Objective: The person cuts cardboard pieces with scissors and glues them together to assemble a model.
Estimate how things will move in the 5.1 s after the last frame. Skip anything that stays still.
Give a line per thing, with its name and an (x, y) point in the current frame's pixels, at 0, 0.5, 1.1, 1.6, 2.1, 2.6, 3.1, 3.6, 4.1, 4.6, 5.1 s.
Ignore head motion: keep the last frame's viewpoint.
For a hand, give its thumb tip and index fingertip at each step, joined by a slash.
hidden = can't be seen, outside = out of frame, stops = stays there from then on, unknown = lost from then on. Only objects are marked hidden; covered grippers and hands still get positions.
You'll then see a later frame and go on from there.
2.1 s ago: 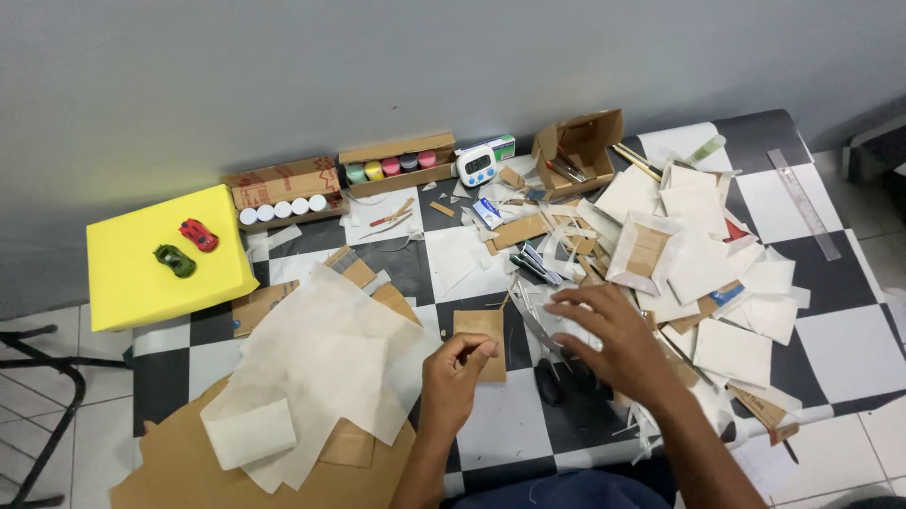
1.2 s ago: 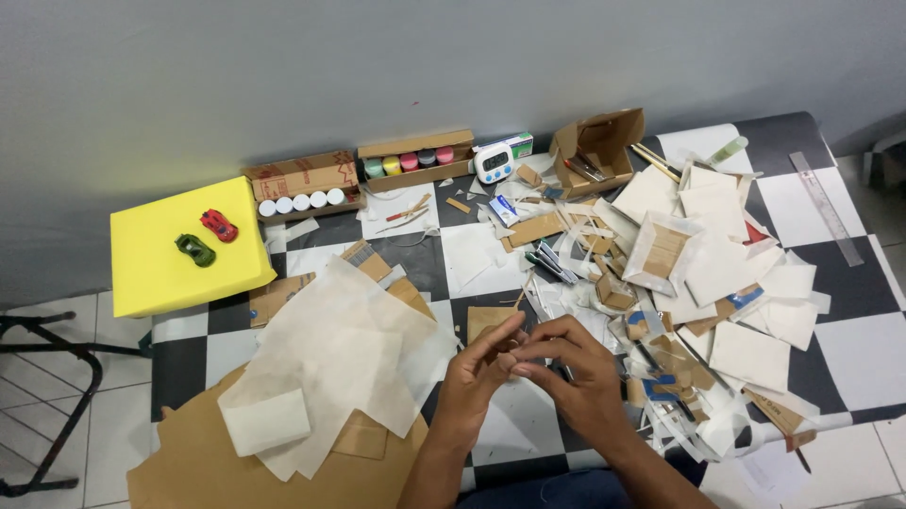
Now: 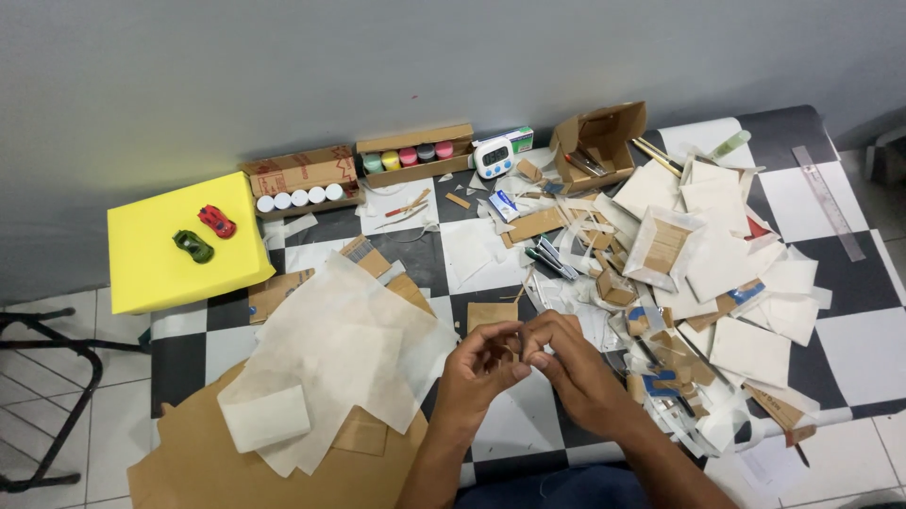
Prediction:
left hand: (531, 371)/(521, 330) (527, 366)/(515, 328) (526, 366)/(509, 328) (499, 345)/(512, 344) (475, 337)/(493, 361) (527, 340)/(530, 350) (558, 314)/(549, 345) (608, 312)/(599, 272) (611, 313)/(604, 280) stops
right hand: (530, 353)/(524, 364) (542, 349)/(528, 357) (529, 362)/(526, 366) (556, 340)/(548, 359) (544, 349)/(541, 354) (609, 335)/(616, 333) (644, 307)/(653, 327) (637, 312)/(606, 276) (624, 279)/(622, 275) (625, 301)/(617, 278) (637, 295)/(631, 280)

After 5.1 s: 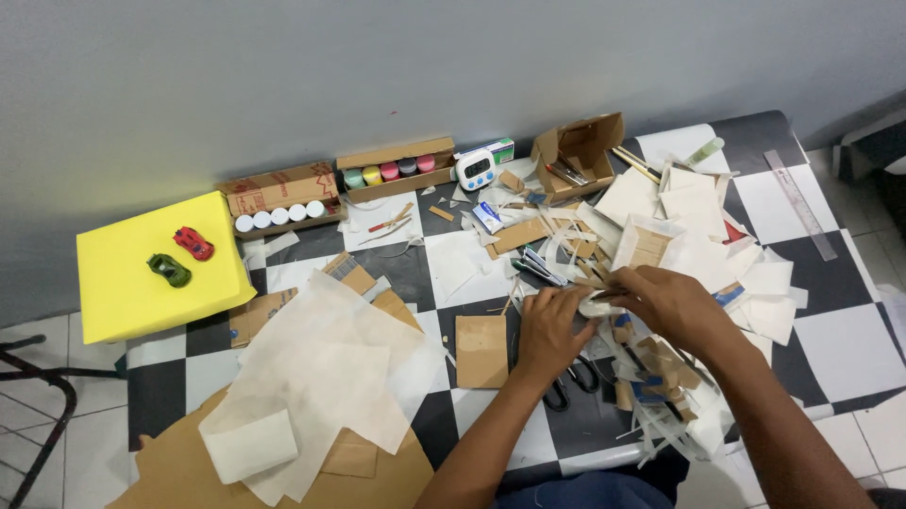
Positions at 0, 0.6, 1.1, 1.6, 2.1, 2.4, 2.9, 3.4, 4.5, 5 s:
small cardboard strip (glue spreader): (609, 296) (596, 297) (597, 297) (597, 295) (604, 292) (611, 295) (637, 298) (512, 331) (476, 318) (473, 321)
left hand: (589, 321)/(591, 288) (595, 322)/(590, 287) (597, 322)/(592, 288) (598, 317)/(590, 286) (598, 318)/(591, 286) (596, 319)/(589, 289) (553, 336)/(557, 305) (488, 400)/(488, 367) (495, 393)/(486, 367) (497, 397)/(489, 366)
right hand: (620, 302)/(614, 286) (601, 302)/(601, 306) (612, 306)/(611, 300) (607, 303)/(608, 296) (615, 303)/(616, 298) (620, 305)/(621, 297) (646, 302)/(653, 286) (525, 336)/(524, 319) (487, 316)/(481, 311) (491, 320)/(484, 312)

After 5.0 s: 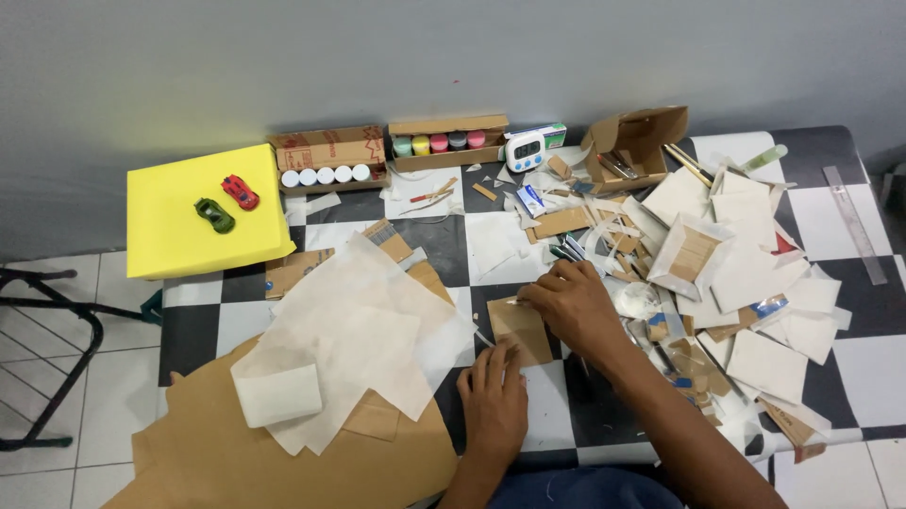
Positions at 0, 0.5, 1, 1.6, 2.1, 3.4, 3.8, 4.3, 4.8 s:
small cardboard strip (glue spreader): (517, 301) (515, 305) (517, 301) (516, 300) (498, 307) hidden (530, 307) (522, 309) (535, 304)
right hand: (530, 304)/(524, 296) (518, 307)/(517, 301) (521, 306)/(520, 300) (530, 305)/(527, 298) (499, 307)/(498, 303) (506, 331)/(500, 316) (543, 324)/(531, 316) (533, 326)/(524, 317) (544, 326)/(536, 315)

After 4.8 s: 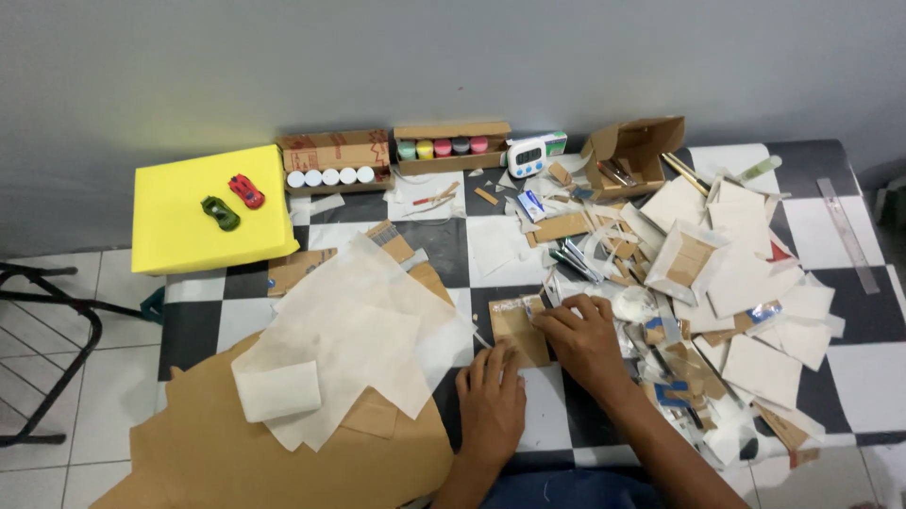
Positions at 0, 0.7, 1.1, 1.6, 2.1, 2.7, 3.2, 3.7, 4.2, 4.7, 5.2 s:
small cardboard strip (glue spreader): (535, 307) (666, 305) (640, 295) (636, 299) (663, 313) (530, 370) (518, 376) (530, 374) (548, 373) (533, 377) (519, 378)
left hand: (523, 383)/(517, 354) (580, 324)/(576, 298) (631, 323)/(634, 282) (627, 325)/(631, 285) (622, 335)/(623, 276) (512, 342)/(473, 274) stops
right hand: (544, 328)/(536, 317) (677, 308)/(677, 297) (641, 308)/(645, 298) (643, 306)/(644, 296) (675, 317)/(682, 306) (541, 390)/(533, 381) (525, 401)/(518, 393) (538, 403)/(531, 395) (554, 400)/(547, 390) (537, 401)/(531, 394) (523, 400)/(517, 397)

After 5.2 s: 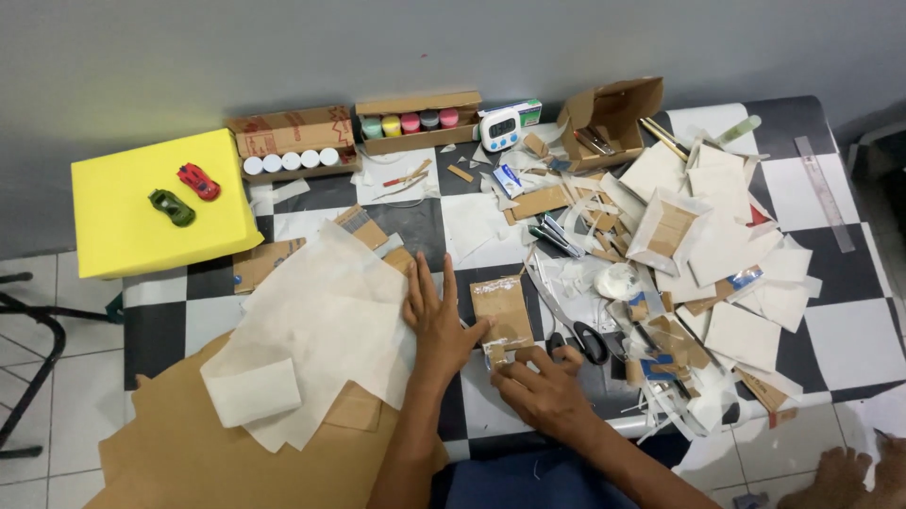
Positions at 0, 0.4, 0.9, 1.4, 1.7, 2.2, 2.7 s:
small cardboard strip (glue spreader): (497, 356) (522, 349) (529, 346) (525, 352) (528, 352) (525, 350) (499, 353)
right hand: (502, 378)/(496, 376) (526, 379)/(521, 375) (535, 376)/(526, 365) (530, 383)/(524, 378) (533, 380)/(528, 374) (530, 383)/(525, 377) (505, 381)/(498, 373)

